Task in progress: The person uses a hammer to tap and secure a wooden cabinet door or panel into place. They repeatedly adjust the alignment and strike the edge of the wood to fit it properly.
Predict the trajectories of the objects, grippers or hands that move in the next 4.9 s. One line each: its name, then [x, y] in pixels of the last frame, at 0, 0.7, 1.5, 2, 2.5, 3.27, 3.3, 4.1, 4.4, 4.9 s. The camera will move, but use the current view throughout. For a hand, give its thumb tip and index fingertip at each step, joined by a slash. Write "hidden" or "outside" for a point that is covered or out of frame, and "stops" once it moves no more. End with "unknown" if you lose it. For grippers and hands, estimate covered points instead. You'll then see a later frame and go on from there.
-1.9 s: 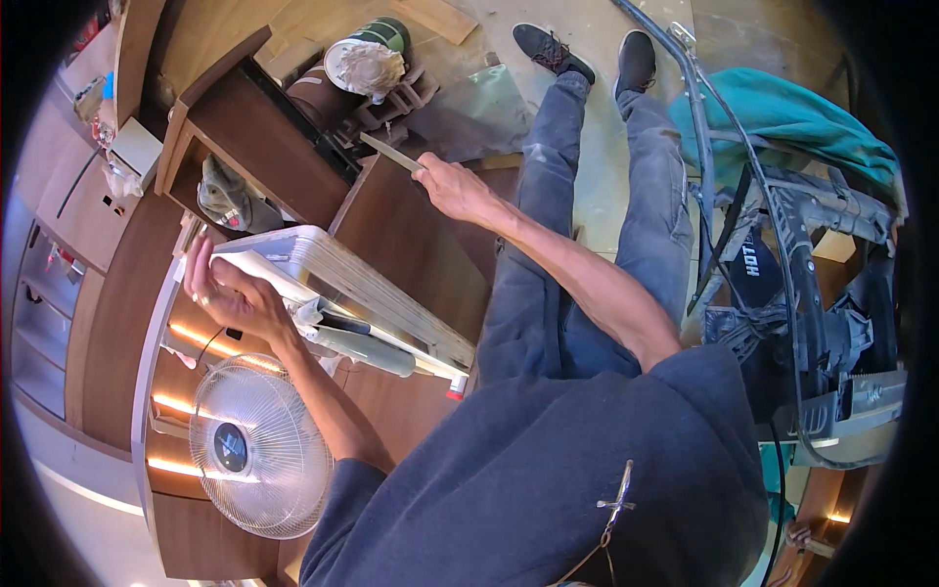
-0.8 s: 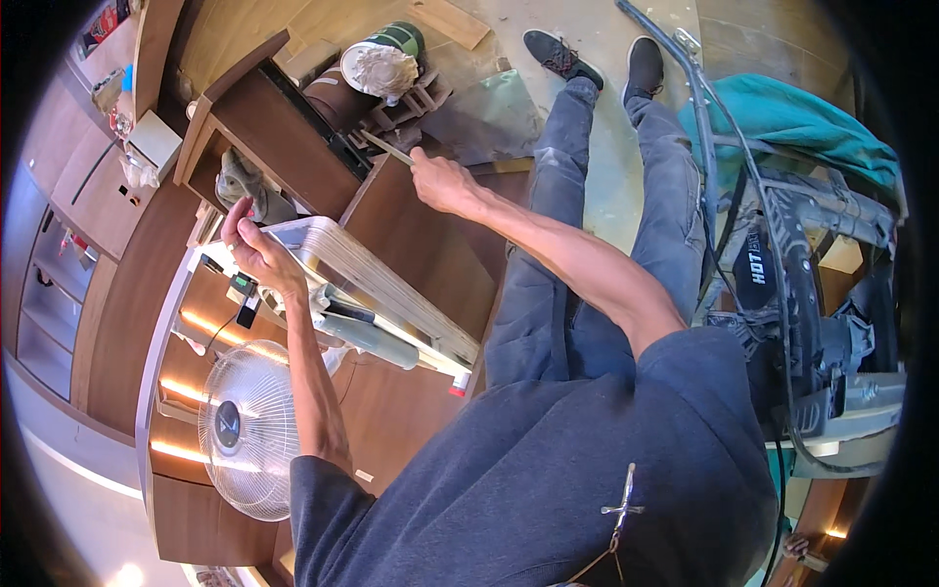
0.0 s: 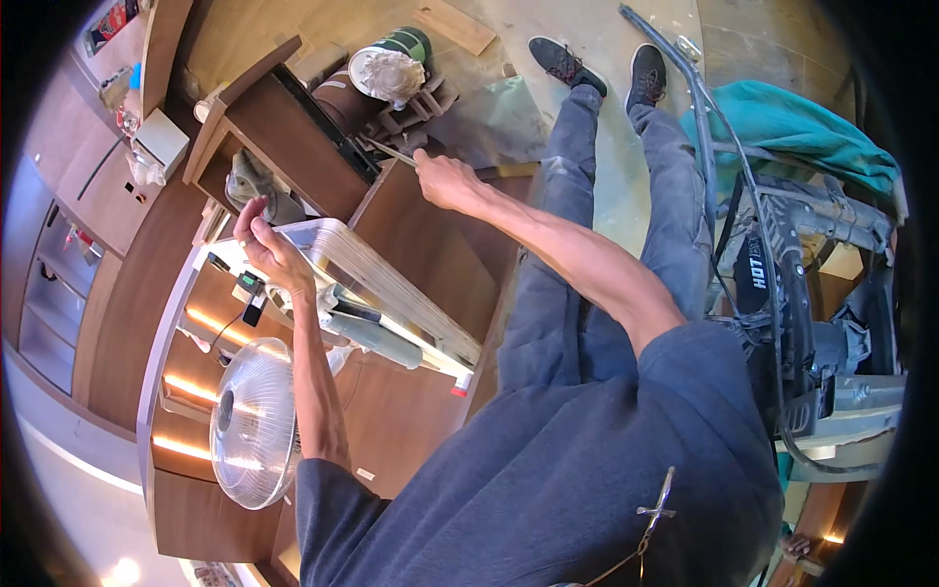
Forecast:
flat metal file with wooden handle: [414, 164] [406, 163] [427, 154] [412, 166] [425, 174] [428, 180] [429, 180] [443, 192] [440, 193] [459, 205]
right hand: [427, 176]/[429, 168] [414, 169]/[415, 160] [430, 159]/[431, 149] [429, 173]/[424, 159] [432, 182]/[439, 179] [431, 185]/[439, 185] [433, 185]/[440, 185] [444, 196]/[450, 194] [442, 198]/[448, 195] [455, 208]/[461, 205]

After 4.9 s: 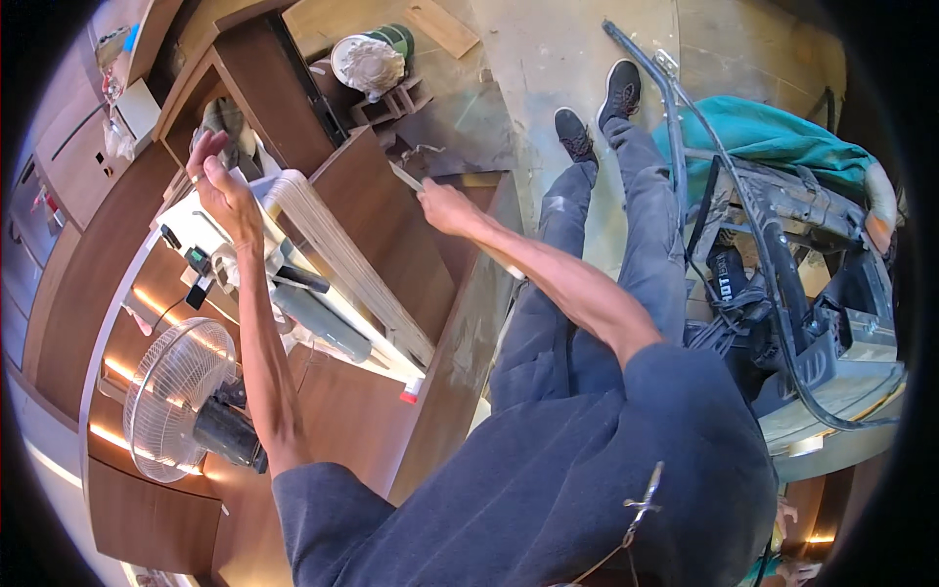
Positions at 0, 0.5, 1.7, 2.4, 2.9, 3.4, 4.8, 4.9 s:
flat metal file with wooden handle: [425, 192] [411, 184] [418, 165] [415, 161] [418, 154] [412, 152] [406, 166] [412, 169]
right hand: [422, 193]/[427, 193] [409, 188]/[416, 189] [402, 152]/[401, 165] [410, 171]/[396, 147] [393, 149]/[384, 143] [412, 156]/[399, 136] [403, 172]/[393, 161] [406, 169]/[394, 155]

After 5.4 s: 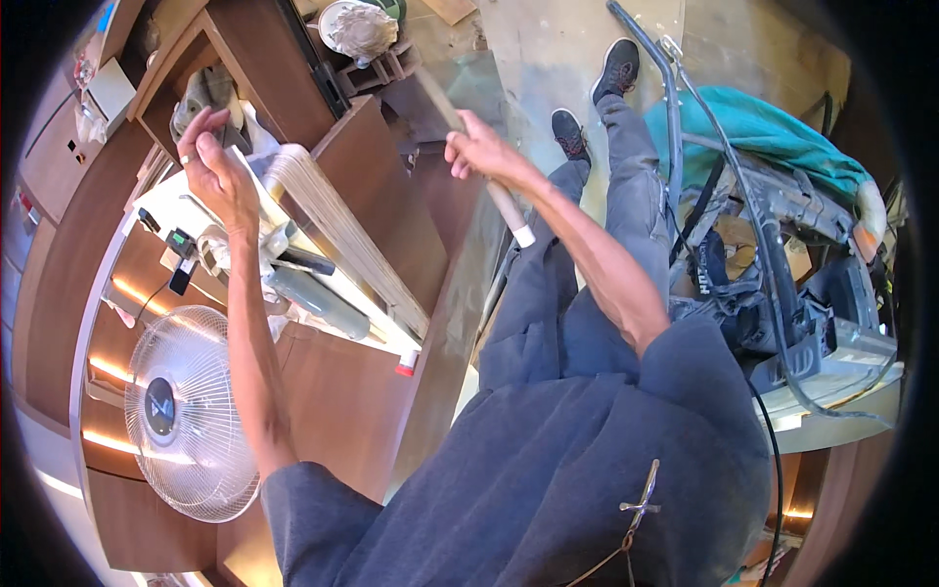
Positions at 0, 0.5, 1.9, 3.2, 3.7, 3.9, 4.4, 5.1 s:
flat metal file with wooden handle: [464, 139] [471, 186] [447, 199] [436, 220] [442, 222] [447, 235] [442, 236] [448, 197]
left hand: [201, 136]/[209, 111] [193, 119]/[200, 92] [180, 133]/[194, 96] [178, 123]/[196, 85] [178, 122]/[196, 82] [177, 114]/[188, 79] [174, 118]/[185, 77] [175, 122]/[197, 83]
right hand: [455, 135]/[447, 119] [470, 199]/[464, 191] [444, 207]/[450, 205] [434, 225]/[439, 220] [439, 225]/[445, 222] [444, 239]/[449, 236] [445, 240]/[448, 235] [451, 211]/[451, 204]

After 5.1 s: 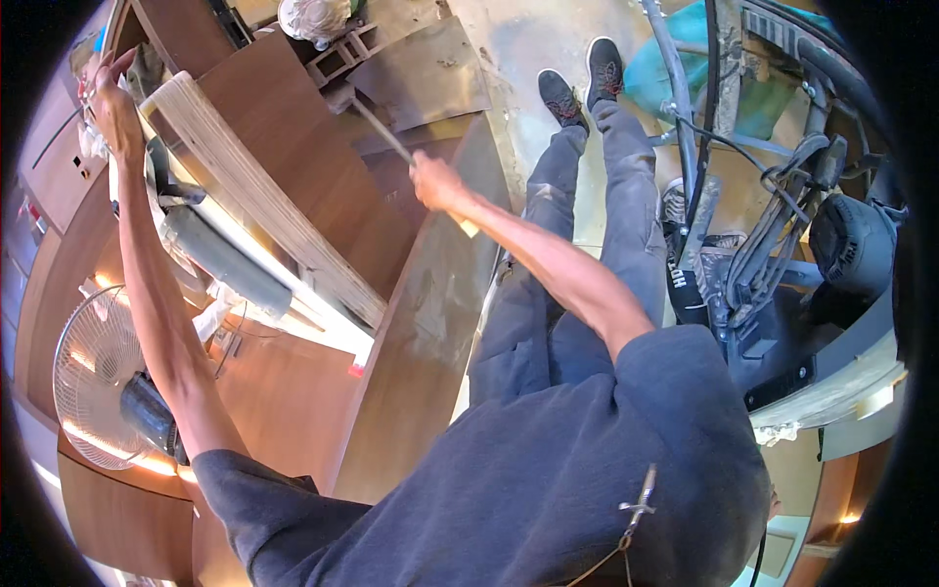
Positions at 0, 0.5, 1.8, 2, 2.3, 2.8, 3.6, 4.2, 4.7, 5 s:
flat metal file with wooden handle: [408, 157] [395, 141] [405, 184] [407, 188] [410, 203] [396, 151] [401, 183] [369, 101] [361, 84] [375, 101]
right hand: [411, 173]/[414, 167] [392, 150]/[387, 146] [394, 186]/[404, 193] [398, 190]/[407, 195] [395, 201]/[402, 202] [388, 159]/[394, 164] [394, 191]/[402, 194] [365, 115]/[361, 112] [359, 95]/[357, 98] [361, 123]/[366, 126]

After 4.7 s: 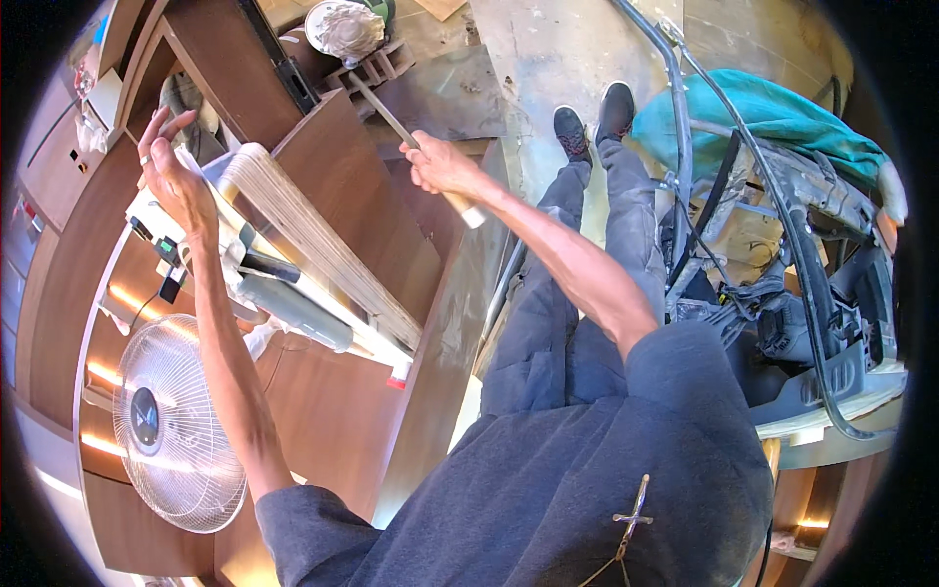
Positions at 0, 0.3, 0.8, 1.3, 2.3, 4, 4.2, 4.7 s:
flat metal file with wooden handle: [412, 144] [425, 162] [412, 180] [415, 183] [424, 175] [453, 259] [455, 262] [451, 252]
left hand: [156, 143]/[175, 110] [152, 142]/[168, 108] [151, 142]/[165, 109] [153, 145]/[164, 110] [150, 144]/[163, 106] [433, 217]/[397, 218] [447, 221]/[401, 222] [444, 210]/[407, 205]
right hand: [411, 155]/[407, 156] [414, 184]/[416, 185] [399, 187]/[405, 184] [409, 200]/[413, 194] [424, 183]/[419, 176] [458, 267]/[463, 265] [462, 269]/[466, 268] [455, 259]/[457, 254]

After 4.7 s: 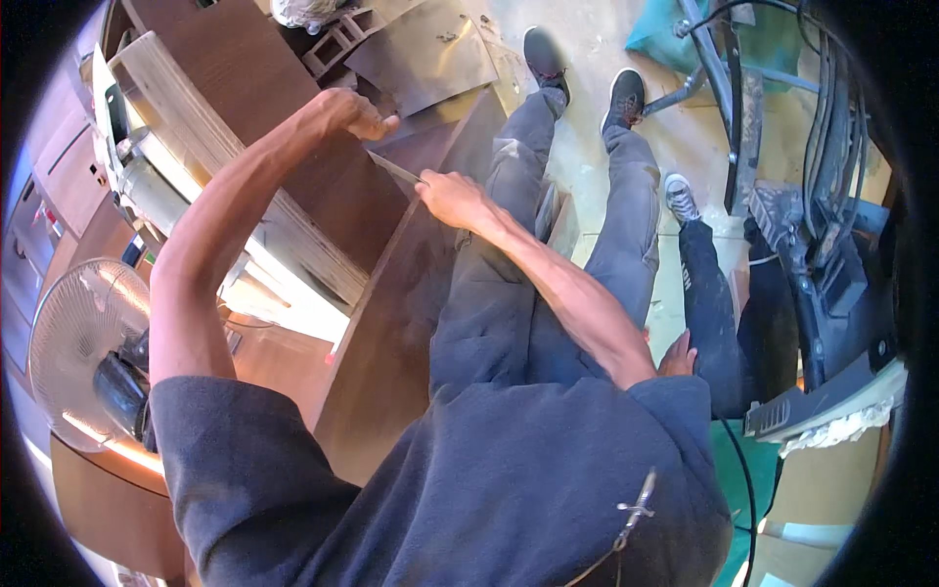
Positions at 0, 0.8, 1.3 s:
flat metal file with wooden handle: [415, 181] [414, 195] [432, 202]
left hand: [397, 123]/[359, 133] [409, 151]/[375, 141] [419, 176]/[389, 172]
right hand: [419, 186]/[428, 187] [417, 198]/[425, 203] [432, 208]/[441, 213]

